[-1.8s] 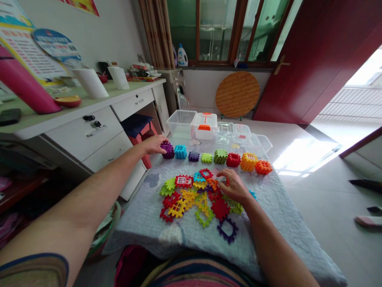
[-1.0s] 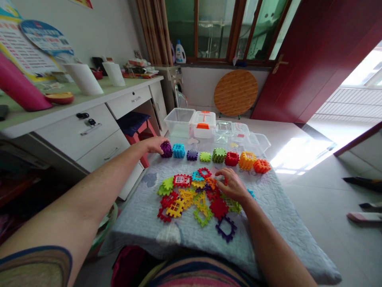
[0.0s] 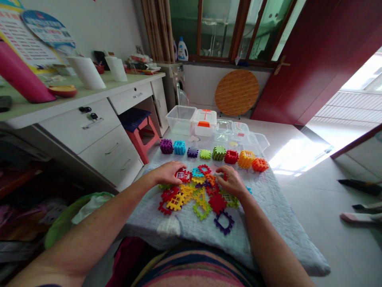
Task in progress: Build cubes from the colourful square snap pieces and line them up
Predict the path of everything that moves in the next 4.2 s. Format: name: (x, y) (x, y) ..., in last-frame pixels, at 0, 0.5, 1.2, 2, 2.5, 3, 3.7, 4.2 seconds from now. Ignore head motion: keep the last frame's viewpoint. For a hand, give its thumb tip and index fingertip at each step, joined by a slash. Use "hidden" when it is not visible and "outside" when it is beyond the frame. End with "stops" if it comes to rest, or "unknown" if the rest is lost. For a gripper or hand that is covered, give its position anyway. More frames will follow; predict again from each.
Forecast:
red snap pieces with white windows: (183, 175) (185, 175) (209, 176) (207, 171) (212, 176) stops
left hand: (181, 183)/(187, 170) (185, 183)/(192, 168) (212, 178)/(211, 173) (208, 173)/(204, 162) (210, 185)/(217, 168) (214, 187)/(215, 166) (180, 163)/(178, 161) (180, 165)/(179, 162)
right hand: (219, 177)/(216, 175) (219, 178)/(216, 175) (206, 188)/(209, 167) (215, 174)/(214, 169) (219, 180)/(213, 167) (220, 184)/(215, 168) (218, 183)/(212, 169) (216, 187)/(210, 175)

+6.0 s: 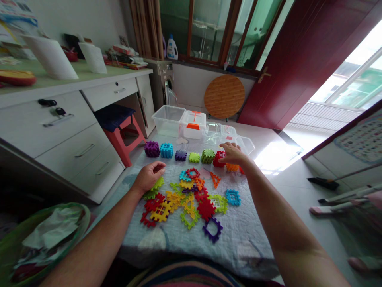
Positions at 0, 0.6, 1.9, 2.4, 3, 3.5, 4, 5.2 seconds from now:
red open-frame snap piece: (193, 173) (193, 173) (198, 177) (198, 178) (213, 173) (210, 178) stops
solid red square snap piece: (207, 210) (207, 210) (207, 210) (207, 210) (207, 210) (207, 210) (206, 209) (213, 175)
right hand: (220, 161)/(218, 148) (207, 161)/(207, 153) (200, 182)/(198, 180) (199, 184)/(197, 174) (213, 182)/(208, 168) (211, 186)/(209, 186) (212, 211)/(197, 201) (213, 181)/(213, 172)

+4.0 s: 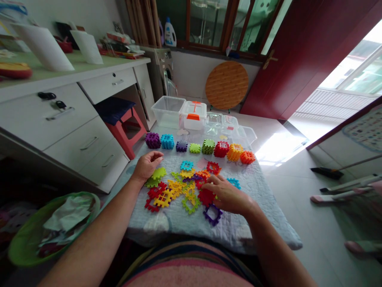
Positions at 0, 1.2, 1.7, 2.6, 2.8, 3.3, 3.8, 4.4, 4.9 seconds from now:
red open-frame snap piece: (214, 167) (214, 167) (213, 169) (223, 144) hidden hidden hidden hidden hidden
solid red square snap piece: (207, 196) (214, 165) (213, 166) (224, 141) stops
orange triangle snap piece: (204, 175) (204, 175) (204, 175) (204, 175) (204, 175) (204, 175) (204, 175) (206, 175) (225, 161)
right hand: (212, 198)/(197, 189) (213, 171)/(214, 162) (214, 173)/(213, 162) (225, 148)/(224, 141) (225, 149)/(223, 142) (224, 147)/(222, 136) (211, 173)/(212, 170) (205, 179)/(204, 176) (223, 165)/(224, 159)

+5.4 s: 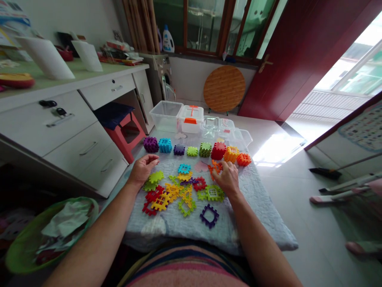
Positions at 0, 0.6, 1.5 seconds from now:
right hand: (215, 170)/(218, 165) (209, 174)/(211, 174) (221, 170)/(216, 170)

